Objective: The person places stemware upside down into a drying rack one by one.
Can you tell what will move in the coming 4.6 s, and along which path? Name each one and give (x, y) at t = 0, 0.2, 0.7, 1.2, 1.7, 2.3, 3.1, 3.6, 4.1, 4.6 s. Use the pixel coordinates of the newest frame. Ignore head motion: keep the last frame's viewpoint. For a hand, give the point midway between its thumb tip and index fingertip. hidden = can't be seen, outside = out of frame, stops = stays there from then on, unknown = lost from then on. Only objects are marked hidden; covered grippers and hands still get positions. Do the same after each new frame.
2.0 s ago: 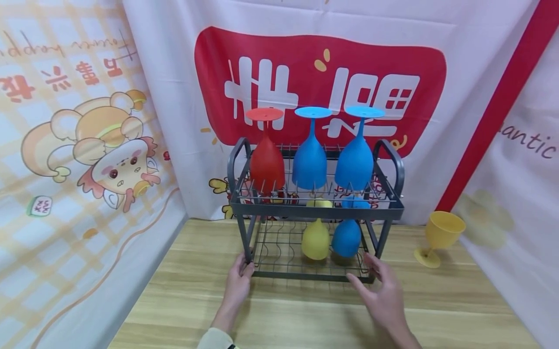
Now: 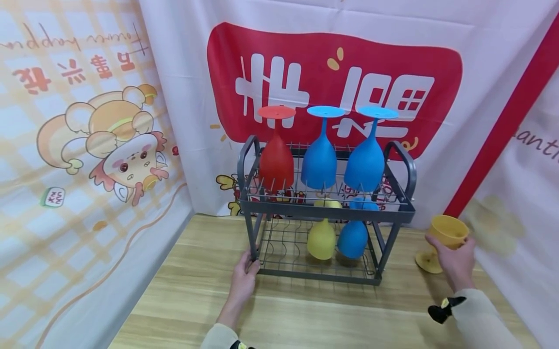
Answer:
golden yellow plastic goblet: (445, 238) (447, 242) (445, 256) (424, 264) (399, 268) (362, 275) (338, 272) (335, 260) (340, 263) (335, 267)
left hand: (254, 252) (254, 252) (254, 253) (254, 253) (254, 256) (309, 258) (321, 264) (313, 254) (316, 260) (318, 272)
right hand: (442, 233) (443, 236) (440, 254) (414, 263) (390, 267) (347, 274) (323, 272) (337, 267) (333, 260) (329, 265)

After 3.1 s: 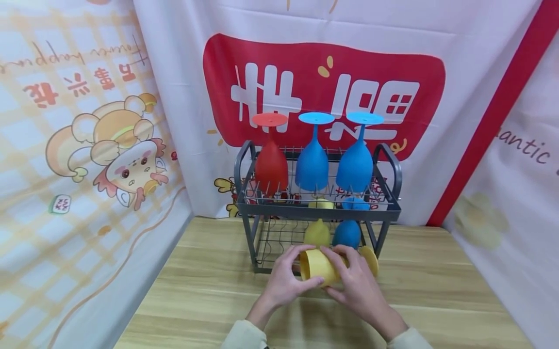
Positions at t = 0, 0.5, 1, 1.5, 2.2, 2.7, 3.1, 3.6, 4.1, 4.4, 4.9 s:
golden yellow plastic goblet: (329, 267) (327, 256) (331, 260) (327, 263) (320, 265) (318, 262) (299, 252) (288, 240) (283, 236) stops
left hand: (315, 261) (307, 252) (311, 257) (313, 268) (306, 272) (249, 248) (253, 253) stops
right hand: (318, 268) (331, 264) (327, 257) (323, 262) (314, 271) (313, 266) (294, 252) (283, 240) (278, 238) stops

